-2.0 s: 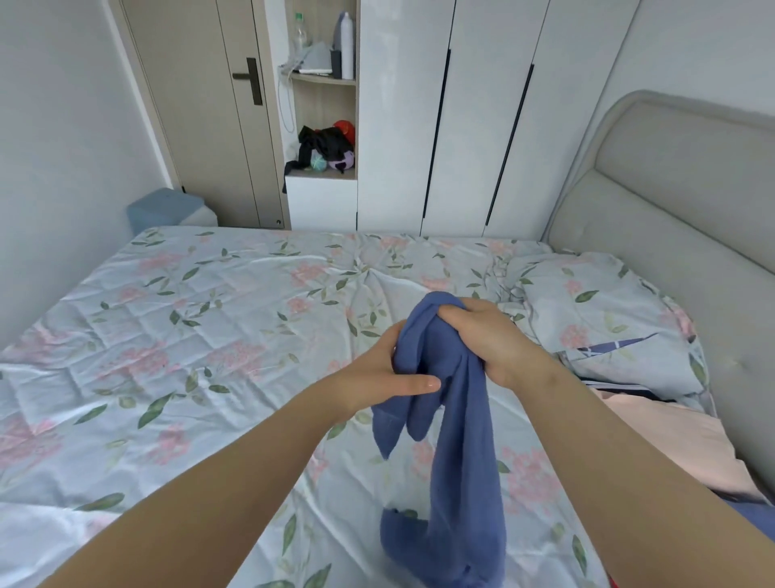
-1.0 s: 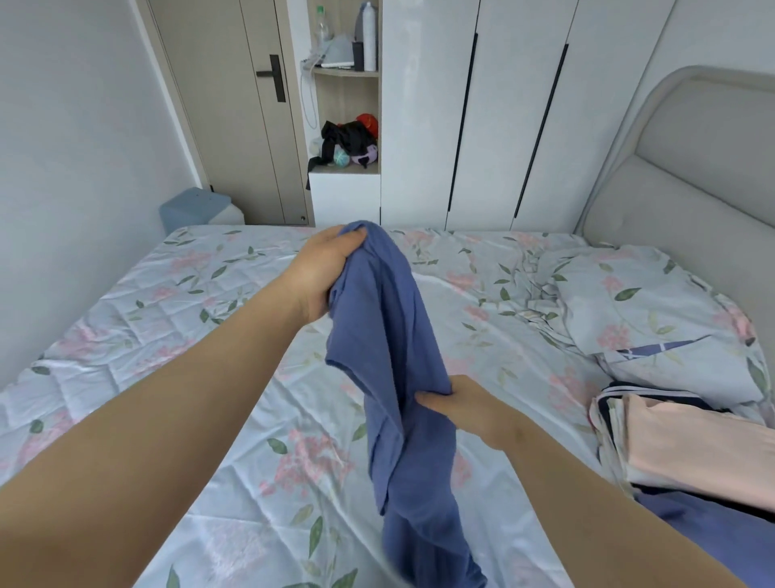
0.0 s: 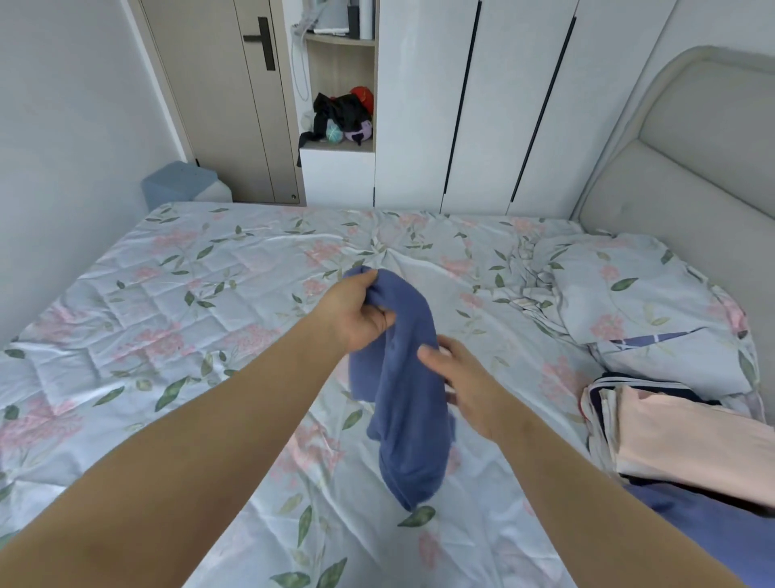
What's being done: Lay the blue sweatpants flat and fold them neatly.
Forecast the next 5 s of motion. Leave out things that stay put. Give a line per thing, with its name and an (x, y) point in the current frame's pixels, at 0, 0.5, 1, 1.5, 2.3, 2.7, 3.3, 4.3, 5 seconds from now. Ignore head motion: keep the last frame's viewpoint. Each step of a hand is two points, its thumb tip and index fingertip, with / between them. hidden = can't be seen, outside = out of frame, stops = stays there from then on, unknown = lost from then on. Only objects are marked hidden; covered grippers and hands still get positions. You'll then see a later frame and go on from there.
blue sweatpants: (403, 382) (389, 421) (410, 455) (389, 429) (384, 270) (380, 160) (405, 417) (405, 420) (404, 438)
left hand: (377, 275)/(381, 275) (389, 349)/(401, 303) (425, 373)/(448, 351) (395, 313)/(399, 316) (365, 123)/(371, 128) (324, 7)/(330, 11) (357, 377)/(357, 387) (371, 519)/(383, 467) (382, 416)/(381, 422)
right hand: (414, 342)/(415, 337) (420, 353)/(420, 347) (447, 356)/(434, 362) (409, 368)/(428, 328) (457, 136)/(454, 141) (475, 27)/(470, 6) (446, 394)/(429, 380) (424, 508)/(418, 474) (446, 425)/(445, 424)

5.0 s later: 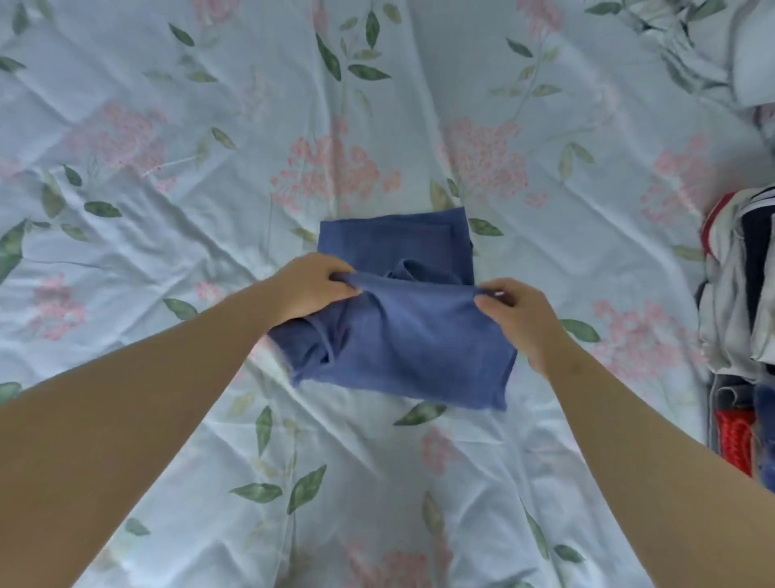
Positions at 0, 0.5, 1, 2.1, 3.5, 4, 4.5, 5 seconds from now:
blue sweatpants: (400, 321) (393, 293) (491, 482) outside outside outside outside outside
stack of folded blue, red and grey clothes: (745, 430) (745, 430) (745, 430) (745, 430) (721, 577) outside outside outside
left hand: (359, 289)/(360, 295) (366, 316)/(355, 308) (434, 421)/(430, 435) outside outside/(771, 418) outside/(726, 422) outside/(731, 452) outside
right hand: (474, 297)/(472, 294) (430, 326)/(446, 303) (570, 465)/(556, 470) outside outside outside outside outside

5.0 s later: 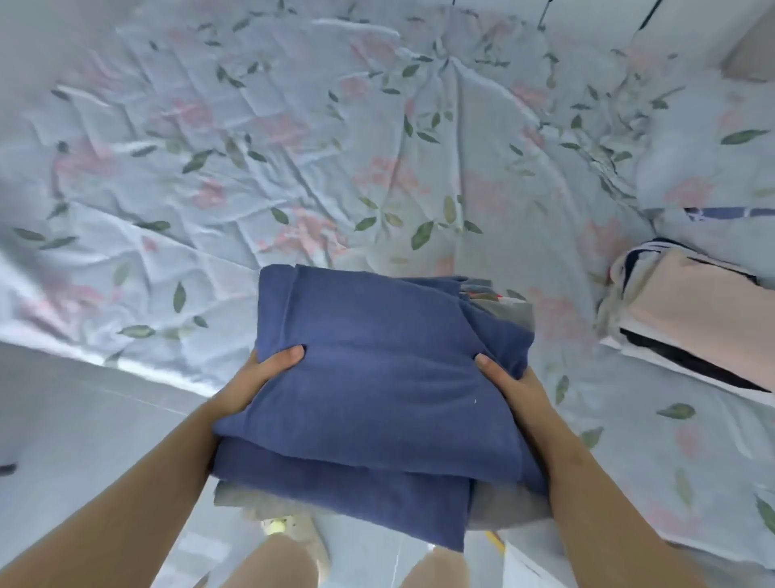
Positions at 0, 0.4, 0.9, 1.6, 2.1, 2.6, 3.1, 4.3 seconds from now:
blue sweatpants: (387, 370) (24, 308) outside outside outside outside outside outside
stack of folded blue, red and grey clothes: (375, 487) (62, 437) outside outside outside outside outside outside
left hand: (313, 354)/(308, 331) outside/(30, 303) outside outside outside outside (87, 80)/(101, 74) outside
right hand: (474, 354)/(479, 341) (215, 284)/(227, 277) outside/(19, 176) outside outside outside (37, 132)/(48, 167) outside

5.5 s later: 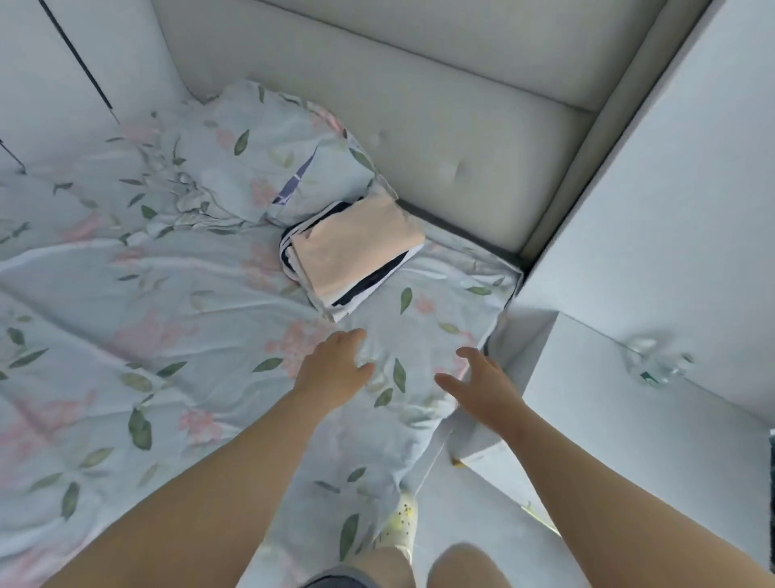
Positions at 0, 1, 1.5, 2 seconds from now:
left hand: (369, 360)/(361, 334) (333, 252)/(318, 283) (329, 254)/(329, 282) (321, 252)/(326, 272)
right hand: (435, 373)/(454, 348) (364, 221)/(367, 225) (366, 220)/(362, 228) (373, 217)/(375, 231)

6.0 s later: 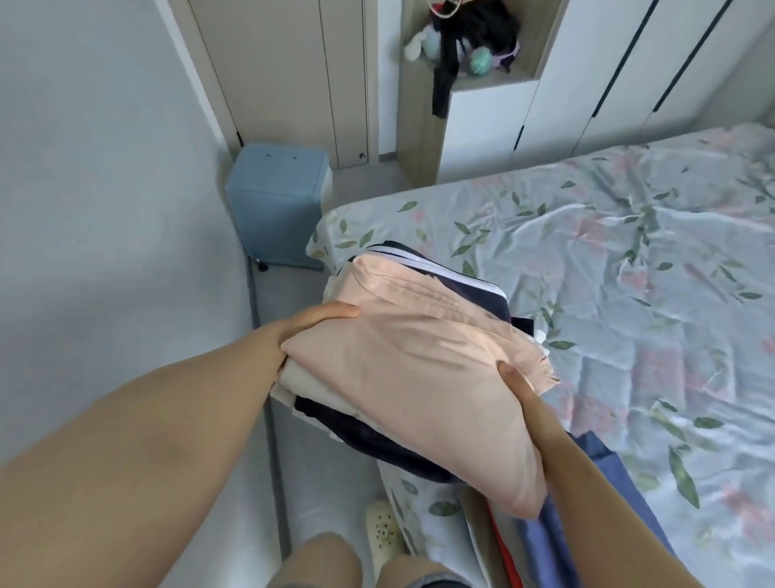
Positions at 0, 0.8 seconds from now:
stack of folded peach, navy and white clothes: (418, 370) (452, 315)
left hand: (369, 314)/(365, 329) (436, 275)/(437, 258)
right hand: (496, 361)/(491, 375) (469, 339)/(491, 363)

